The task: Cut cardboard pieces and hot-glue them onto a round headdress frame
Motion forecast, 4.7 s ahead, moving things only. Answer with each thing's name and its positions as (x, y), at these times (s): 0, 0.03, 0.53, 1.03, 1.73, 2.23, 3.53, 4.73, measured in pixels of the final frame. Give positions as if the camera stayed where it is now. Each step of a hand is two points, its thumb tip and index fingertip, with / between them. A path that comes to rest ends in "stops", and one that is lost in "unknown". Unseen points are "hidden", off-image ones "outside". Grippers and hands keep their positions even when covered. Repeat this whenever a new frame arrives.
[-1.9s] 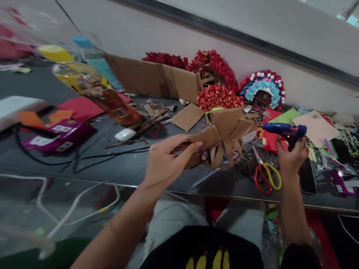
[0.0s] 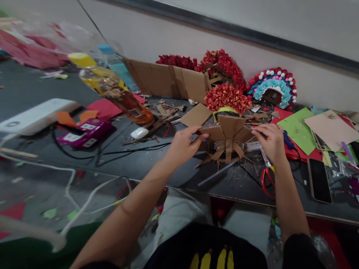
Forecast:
cardboard headdress frame: (227, 139) (227, 139) (227, 139) (228, 139) (229, 135) (236, 126) (235, 129) (233, 145)
left hand: (207, 134)/(207, 133) (207, 134)/(207, 133) (208, 134)/(207, 133) (207, 134)/(207, 132) (205, 134)/(209, 133) (205, 137)/(213, 137) (206, 141)/(215, 137) (219, 131)/(218, 133)
right hand: (252, 131)/(251, 131) (252, 131)/(251, 131) (251, 131)/(250, 131) (251, 131)/(250, 131) (260, 134)/(257, 129) unknown

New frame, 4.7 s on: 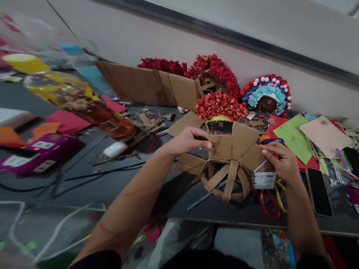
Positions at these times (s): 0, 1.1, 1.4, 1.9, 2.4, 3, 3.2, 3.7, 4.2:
cardboard headdress frame: (230, 162) (234, 164) (235, 165) (235, 164) (235, 164) (241, 143) (244, 139) (242, 134) (242, 134)
left hand: (213, 147)/(212, 148) (229, 147)/(233, 134) (229, 148)/(232, 141) (229, 147)/(232, 141) (229, 147)/(219, 148) (230, 134)/(229, 134) (227, 134)/(229, 134) (219, 140)/(226, 142) (221, 143)/(228, 144)
right hand: (263, 151)/(258, 147) (264, 154)/(259, 151) (265, 154)/(259, 151) (264, 154)/(259, 151) (264, 154)/(258, 150) (270, 142)/(261, 139) (269, 145)/(260, 141) (270, 154)/(257, 149) (271, 154)/(257, 150)

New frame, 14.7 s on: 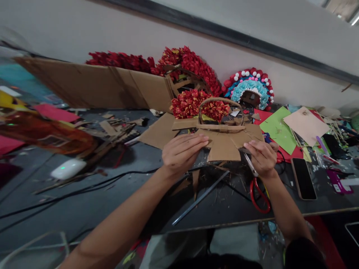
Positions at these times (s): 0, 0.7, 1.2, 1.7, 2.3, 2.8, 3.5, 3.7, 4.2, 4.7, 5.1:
left hand: (202, 145)/(210, 144) (203, 146)/(209, 145) (202, 145)/(209, 144) (203, 150)/(213, 148) (203, 153)/(214, 150) (203, 152)/(213, 149) (203, 150)/(213, 149) (203, 151)/(214, 148) (202, 150)/(213, 147) (203, 151)/(214, 147) (203, 148)/(211, 146)
right hand: (253, 148)/(242, 143) (254, 148)/(242, 144) (254, 149)/(242, 144) (248, 149)/(239, 146) (246, 148)/(234, 141) (247, 147)/(235, 142) (245, 147)/(235, 141) (248, 147)/(237, 143) (250, 146)/(239, 140) (245, 149)/(235, 144) (245, 151)/(236, 146)

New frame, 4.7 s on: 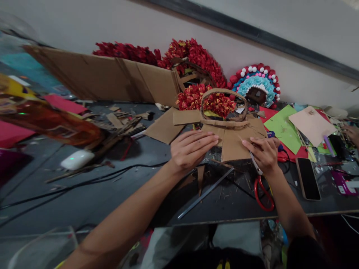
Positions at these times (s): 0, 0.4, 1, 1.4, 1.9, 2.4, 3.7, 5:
right hand: (251, 147)/(242, 141) (251, 148)/(243, 143) (257, 148)/(247, 141) (254, 150)/(244, 144) (253, 148)/(244, 146) (252, 149)/(243, 145) (252, 149)/(243, 147) (253, 150)/(246, 150)

